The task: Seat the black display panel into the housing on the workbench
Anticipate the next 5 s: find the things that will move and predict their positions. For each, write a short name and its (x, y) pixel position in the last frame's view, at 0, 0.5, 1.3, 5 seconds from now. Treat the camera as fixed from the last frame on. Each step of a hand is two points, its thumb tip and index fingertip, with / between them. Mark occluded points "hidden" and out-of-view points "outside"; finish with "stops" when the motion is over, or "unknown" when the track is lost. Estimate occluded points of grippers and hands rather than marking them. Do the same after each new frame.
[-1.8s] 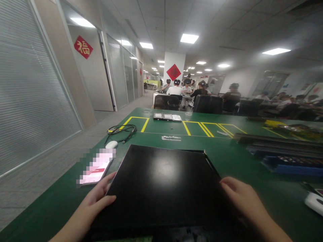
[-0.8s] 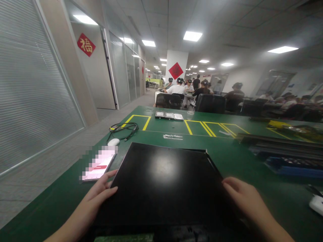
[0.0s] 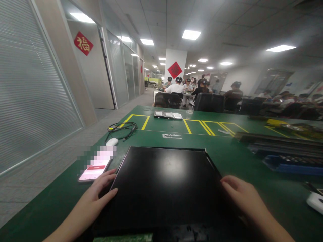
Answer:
left hand: (116, 185)/(120, 175) (117, 189)/(121, 180) (117, 192)/(120, 181) unknown

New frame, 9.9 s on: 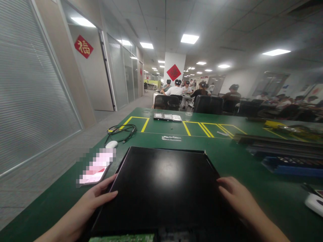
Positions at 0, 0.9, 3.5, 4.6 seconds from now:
black display panel: (165, 186) (165, 187) hidden (247, 180)
left hand: (118, 188)/(117, 174) (115, 187)/(119, 171) (123, 218)/(135, 190) (123, 218)/(135, 198)

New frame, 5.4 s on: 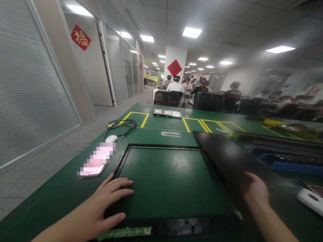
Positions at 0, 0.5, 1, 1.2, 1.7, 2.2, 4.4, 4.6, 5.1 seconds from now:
black display panel: (237, 169) (237, 169) (237, 169) (237, 169) (237, 169) (237, 170) (201, 165) (185, 174) (161, 170)
black housing frame with green circuit board: (169, 228) (169, 227) (168, 228) (168, 228) (169, 226) (169, 217) (166, 217) stops
left hand: (121, 213)/(135, 193) (118, 240)/(138, 201) outside/(138, 200) outside/(138, 203) outside/(137, 199) (119, 232)/(136, 196) (108, 181)/(125, 172) (101, 174)/(122, 169) (91, 171)/(102, 164)
right hand: (244, 174)/(248, 172) (243, 173)/(247, 172) (242, 173)/(246, 171) (242, 173)/(245, 172) (243, 171)/(246, 172) (243, 173)/(245, 172) (254, 177)/(248, 169) unknown

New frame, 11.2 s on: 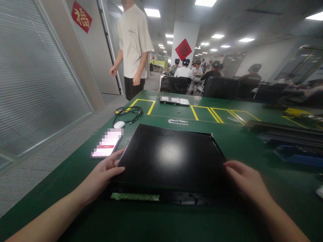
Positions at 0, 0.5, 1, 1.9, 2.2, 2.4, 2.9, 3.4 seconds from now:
left hand: (128, 166)/(129, 148) (128, 166)/(128, 149) (127, 163)/(128, 149) (127, 165)/(129, 153) (128, 167)/(129, 155) stops

